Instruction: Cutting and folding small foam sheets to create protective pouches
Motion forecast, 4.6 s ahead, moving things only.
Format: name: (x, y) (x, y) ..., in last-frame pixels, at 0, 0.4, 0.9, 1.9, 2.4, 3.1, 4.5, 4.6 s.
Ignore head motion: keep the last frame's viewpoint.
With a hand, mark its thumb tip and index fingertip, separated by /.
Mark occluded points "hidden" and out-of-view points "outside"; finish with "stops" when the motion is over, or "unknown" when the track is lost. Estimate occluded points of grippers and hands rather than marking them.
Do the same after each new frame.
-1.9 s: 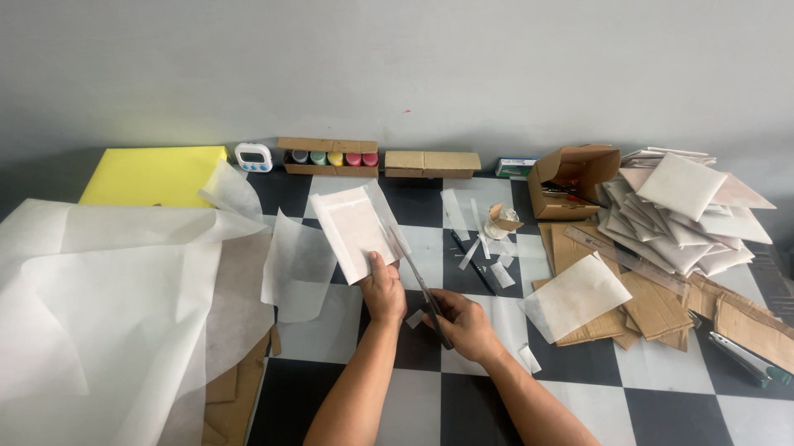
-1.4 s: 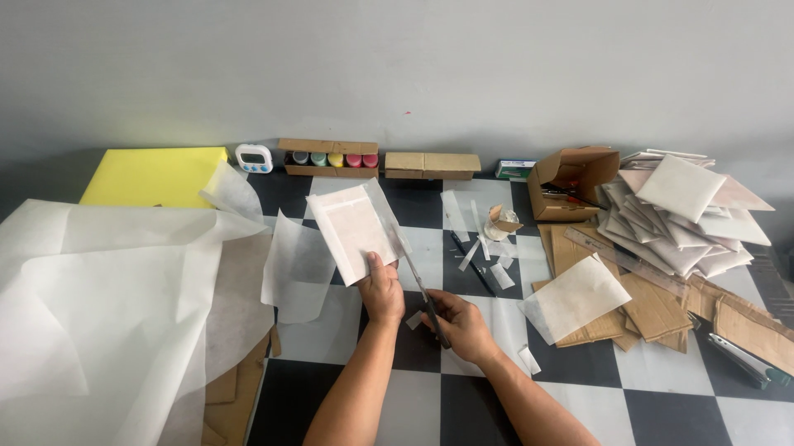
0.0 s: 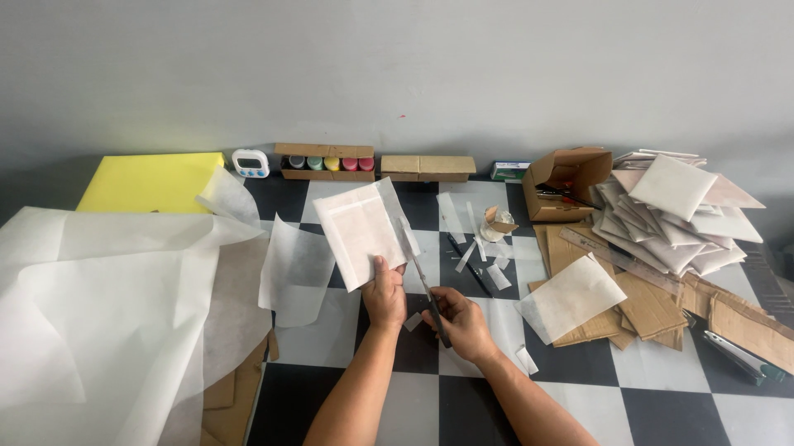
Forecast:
white foam pouch: (361, 233) (377, 234) (378, 235) (403, 240) (402, 241) (413, 244) (446, 250) (447, 251)
black-handled scissors: (429, 295) (436, 294) (437, 293) (448, 288) (447, 288) (456, 285) hidden hidden
left hand: (372, 249)/(384, 240) (386, 248)/(412, 258) (392, 252)/(419, 272) (410, 256)/(431, 282) (410, 255)/(430, 282) (423, 259)/(443, 273) (455, 274)/(449, 262) (460, 277)/(451, 267)
right hand: (422, 315)/(429, 296) (428, 309)/(435, 292) (426, 306)/(434, 289) (437, 300)/(442, 282) (436, 300)/(443, 281) (444, 295)/(450, 278) (472, 279)/(466, 277) (469, 281)/(466, 279)

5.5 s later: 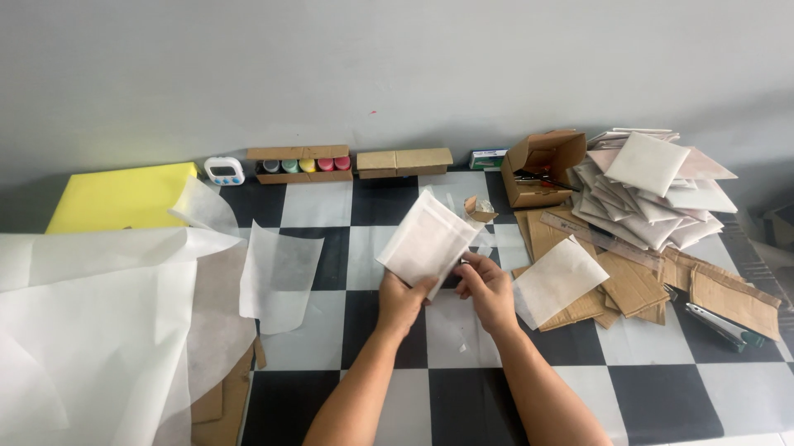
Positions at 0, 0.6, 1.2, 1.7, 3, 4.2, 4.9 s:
white foam pouch: (428, 243) (387, 265) (384, 267) (386, 266) (383, 267) (386, 269) (374, 273)
left hand: (438, 275)/(419, 269) (372, 278)/(384, 277) (384, 312)/(377, 295) (381, 293)/(376, 289) (372, 298)/(376, 292) (358, 299)/(373, 241) (362, 294)/(379, 257)
right hand: (465, 267)/(463, 258) (413, 298)/(396, 288) (393, 307)/(397, 297) (390, 293)/(400, 289) (391, 296)/(396, 282) (417, 299)/(420, 280) (360, 283)/(376, 243)

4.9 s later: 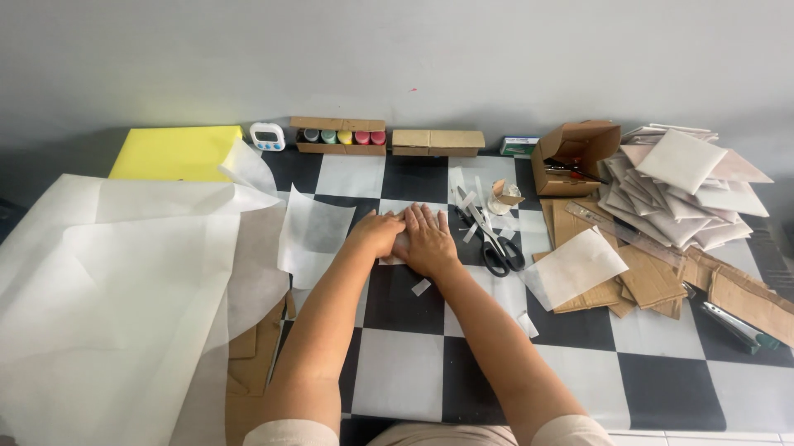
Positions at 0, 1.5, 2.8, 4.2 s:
white foam pouch: (402, 240) (420, 229) stops
left hand: (388, 260)/(407, 227) (431, 224)/(423, 215) (410, 230)/(413, 213) (411, 228)/(406, 213)
right hand: (389, 247)/(407, 212) (420, 241)/(424, 212) (418, 236)/(429, 215) (417, 238)/(438, 215)

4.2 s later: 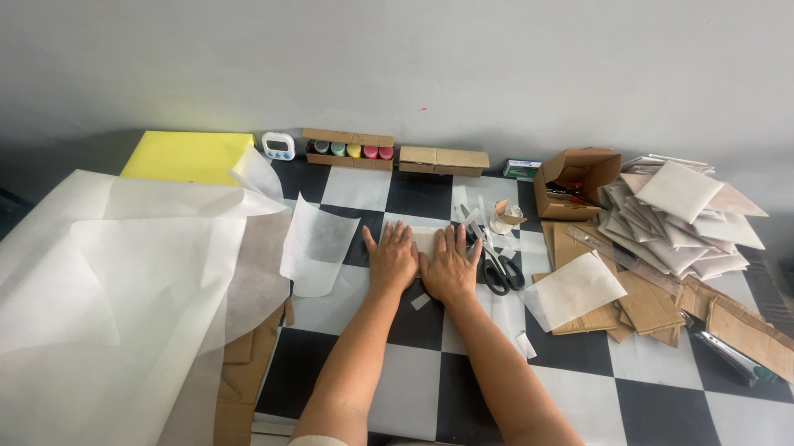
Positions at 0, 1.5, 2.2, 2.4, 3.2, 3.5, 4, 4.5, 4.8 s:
left hand: (414, 243)/(409, 229) (412, 242)/(413, 229) (408, 246)/(406, 232) (418, 275)/(406, 232) (387, 276)/(402, 232) (382, 274)/(405, 234) (383, 277)/(402, 235) (415, 228)/(420, 224) (417, 231)/(417, 232)
right hand: (419, 254)/(440, 233) (419, 249)/(417, 230) (419, 256)/(427, 232) (417, 256)/(427, 232) (434, 278)/(425, 234) (447, 282)/(426, 235) stops

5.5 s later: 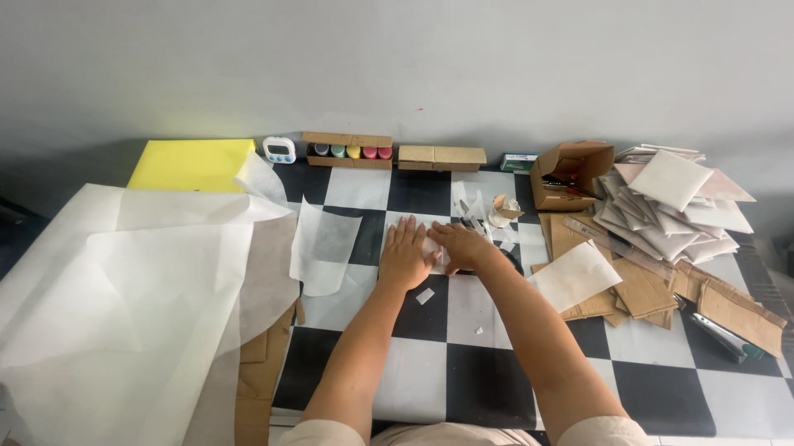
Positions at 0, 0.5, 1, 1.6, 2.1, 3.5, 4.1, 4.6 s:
white foam pouch: (431, 250) (431, 249) (427, 244) (418, 240) (419, 239) (417, 241) (421, 246) (424, 257)
left hand: (437, 253)/(423, 226) (438, 252)/(423, 225) (433, 250)/(424, 226) (434, 251)/(426, 224) (433, 251)/(426, 223) (434, 253)/(426, 222) (425, 254)/(424, 227) (428, 272)/(425, 244)
right hand: (451, 275)/(428, 232) (451, 277)/(427, 232) (416, 237)/(421, 219) (403, 247)/(406, 223) (403, 247)/(406, 222) (405, 250)/(408, 224) (411, 258)/(423, 226) (422, 278)/(424, 239)

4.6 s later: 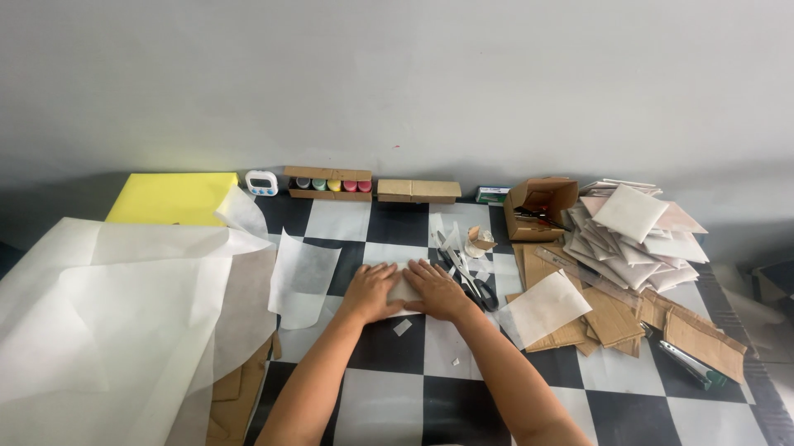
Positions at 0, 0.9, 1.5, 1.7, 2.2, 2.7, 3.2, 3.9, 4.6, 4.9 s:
white foam pouch: (402, 290) (409, 263) (420, 269) (420, 262) (420, 273) (423, 272) (423, 268) (425, 256) (419, 282) (411, 288)
left hand: (405, 304)/(403, 276) (387, 254)/(387, 253) (395, 263)/(387, 239) (397, 260)/(395, 248) (402, 263)/(399, 263) (410, 261)/(408, 258) (404, 257)/(405, 253) (395, 270)/(391, 244) (403, 251)/(405, 255) (402, 259)/(402, 262)
right hand: (399, 311)/(402, 272) (429, 283)/(428, 272) (452, 278)/(443, 277) (449, 271)/(463, 248) (441, 271)/(444, 268) (454, 258)/(455, 255) (450, 262)/(453, 258) (455, 259)/(448, 255) (446, 266)/(445, 274) (437, 268)/(435, 267)

